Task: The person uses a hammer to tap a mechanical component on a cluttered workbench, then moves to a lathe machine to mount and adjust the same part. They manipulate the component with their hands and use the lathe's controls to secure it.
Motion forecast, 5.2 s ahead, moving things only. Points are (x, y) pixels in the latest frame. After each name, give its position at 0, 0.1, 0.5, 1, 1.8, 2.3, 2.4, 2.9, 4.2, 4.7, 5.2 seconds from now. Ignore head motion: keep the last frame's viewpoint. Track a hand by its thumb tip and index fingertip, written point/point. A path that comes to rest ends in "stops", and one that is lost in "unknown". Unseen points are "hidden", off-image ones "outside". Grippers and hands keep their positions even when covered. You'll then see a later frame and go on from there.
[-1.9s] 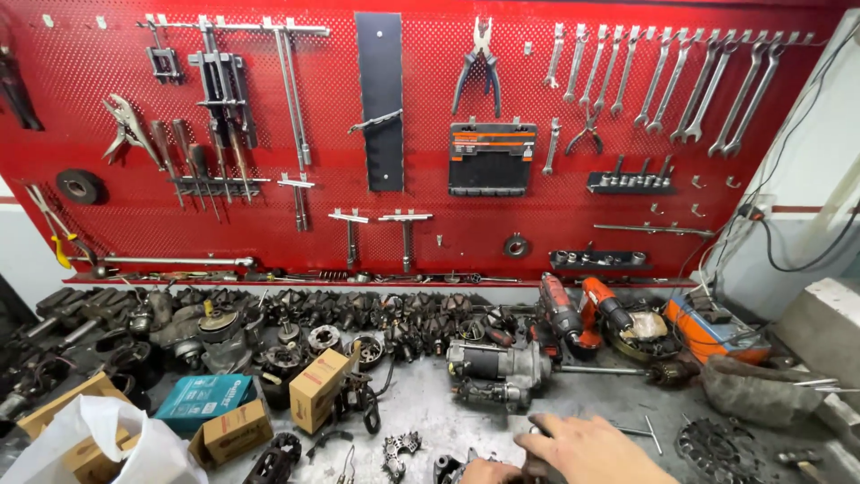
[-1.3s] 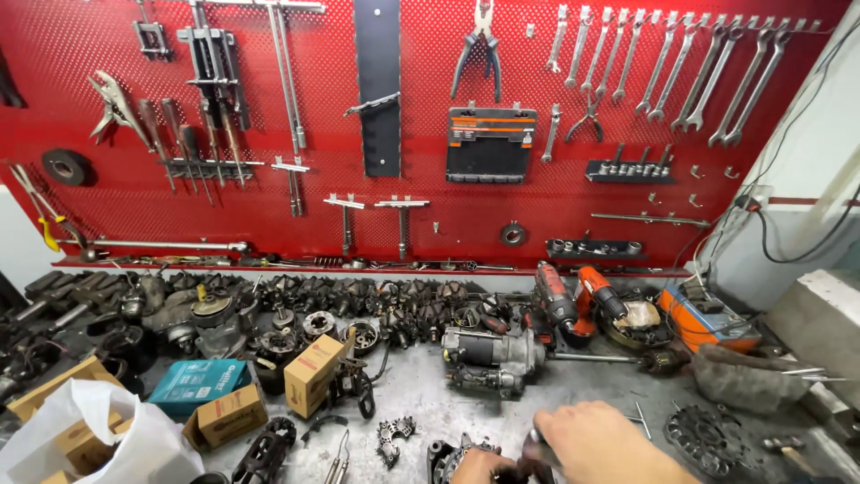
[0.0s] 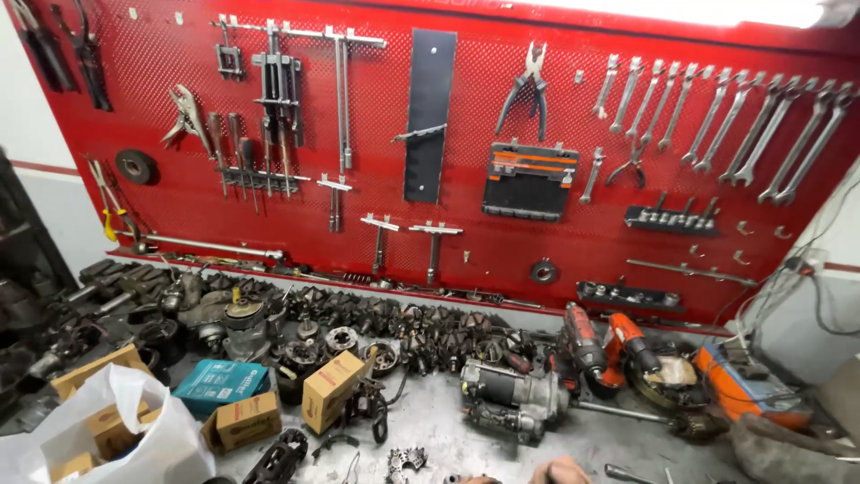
screwdriver with reddish-brown handle: hidden hidden outside outside outside outside outside (551, 466) outside outside outside

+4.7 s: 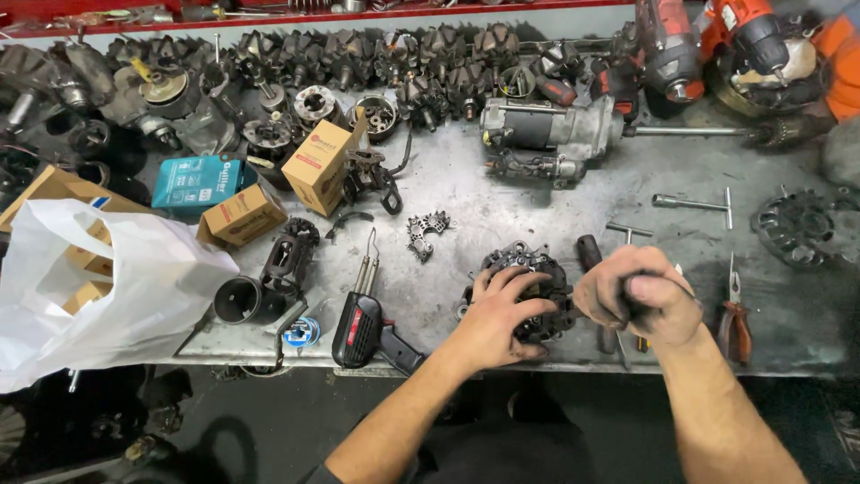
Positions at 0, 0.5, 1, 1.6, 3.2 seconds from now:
screwdriver with reddish-brown handle: (605, 296) (611, 293) (605, 272) (580, 237) (694, 280)
left hand: (538, 357)/(553, 307) (547, 355)/(545, 278) (533, 335)/(535, 248) (544, 320)/(521, 249) (468, 296)/(466, 271)
right hand: (642, 288)/(634, 315) (640, 292)/(625, 324) (615, 286)/(596, 296) (600, 219)/(580, 261) (702, 309)/(721, 297)

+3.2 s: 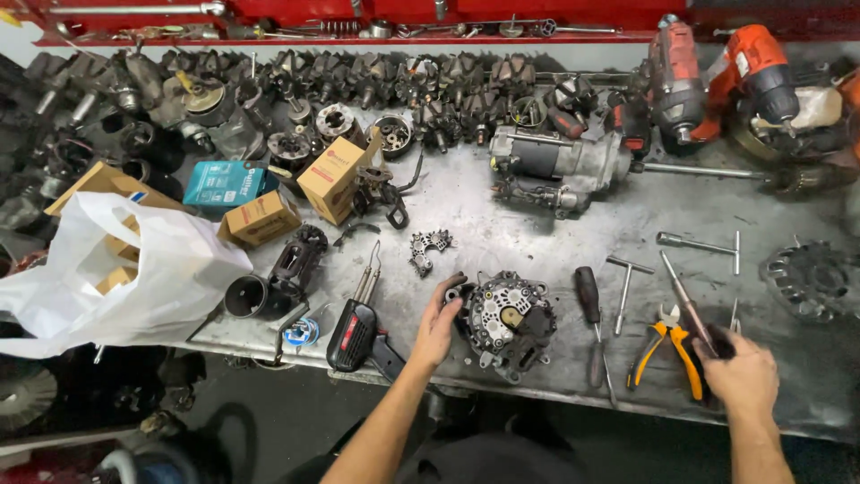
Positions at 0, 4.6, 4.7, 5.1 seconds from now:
alternator: (505, 320) outside outside outside
screwdriver with reddish-brown handle: (691, 309) outside stops
left hand: (459, 302)/(461, 278) outside outside outside

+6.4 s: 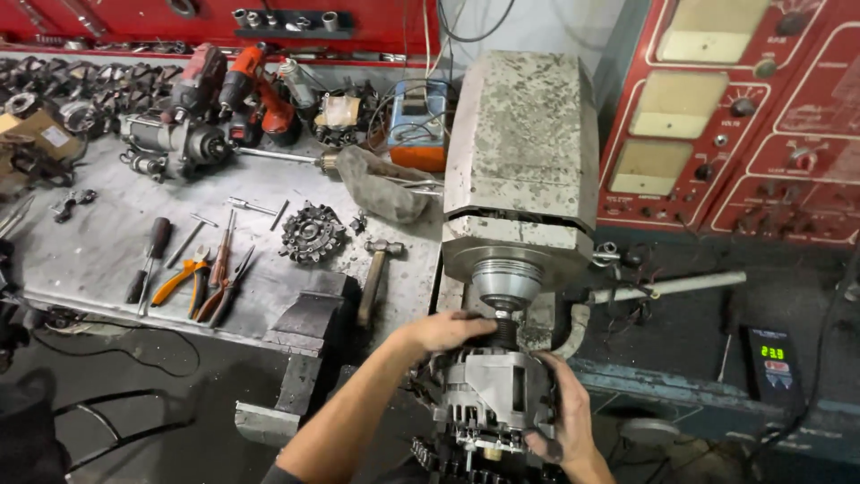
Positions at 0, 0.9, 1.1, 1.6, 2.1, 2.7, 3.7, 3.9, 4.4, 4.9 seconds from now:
alternator: (490, 397) (479, 390) (480, 386) (488, 388) (478, 398) (488, 385) (479, 425) stops
clamping chain with black star knob: (437, 463) (437, 463) (437, 463) (437, 463) (437, 463) (437, 463) outside outside outside outside
left hand: (490, 317)/(487, 311) (425, 421)/(435, 390) (434, 421)/(440, 395) (436, 409)/(443, 375) (490, 330)/(491, 328) (459, 327)/(463, 325) outside/(451, 466) outside (446, 480)/outside (436, 471)/(441, 439)
right hand: (525, 430)/(542, 354) (545, 447)/(538, 405) (545, 439)/(538, 410) (540, 440)/(539, 408) (542, 440)/(544, 394) (568, 401)/(563, 363) outside/(545, 449) outside/(540, 451) outside/(514, 470) outside/(511, 456)

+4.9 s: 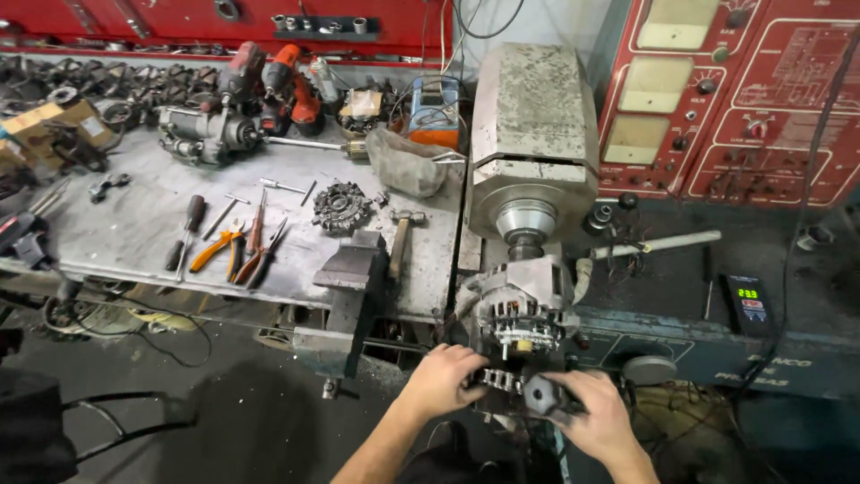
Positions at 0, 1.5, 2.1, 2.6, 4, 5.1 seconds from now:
clamping chain with black star knob: (521, 387) (578, 313) (590, 315) (591, 295) (582, 309) (586, 347)
left hand: (481, 395)/(484, 367) (512, 336)/(507, 305) (538, 343)/(533, 306) (519, 314)/(522, 290) (518, 312)/(502, 311) (479, 306)/(490, 280)
right hand: (545, 414)/(548, 378) (578, 357)/(607, 337) (578, 343)/(610, 328) (587, 335)/(606, 306) (605, 343)/(652, 307) (611, 331)/(601, 306)

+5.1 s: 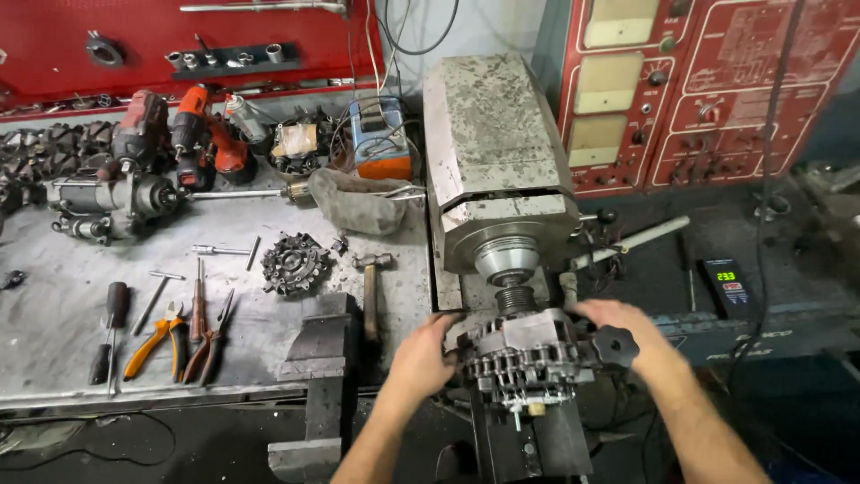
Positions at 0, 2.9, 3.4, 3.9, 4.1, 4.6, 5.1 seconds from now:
alternator: (524, 355) (524, 355) (507, 339) (527, 341) (528, 348) (517, 352) (515, 352)
clamping chain with black star knob: (567, 355) hidden (537, 328) (562, 333) (565, 340) (547, 342) (546, 342)
rotary selector switch: (707, 112) (685, 93) (700, 125) stops
right hand: (589, 335)/(573, 309) (655, 97)/(670, 98) (596, 333)/(561, 303) (596, 345)/(636, 313) (602, 346)/(634, 318) (586, 349)/(582, 296) (580, 343)/(580, 303)

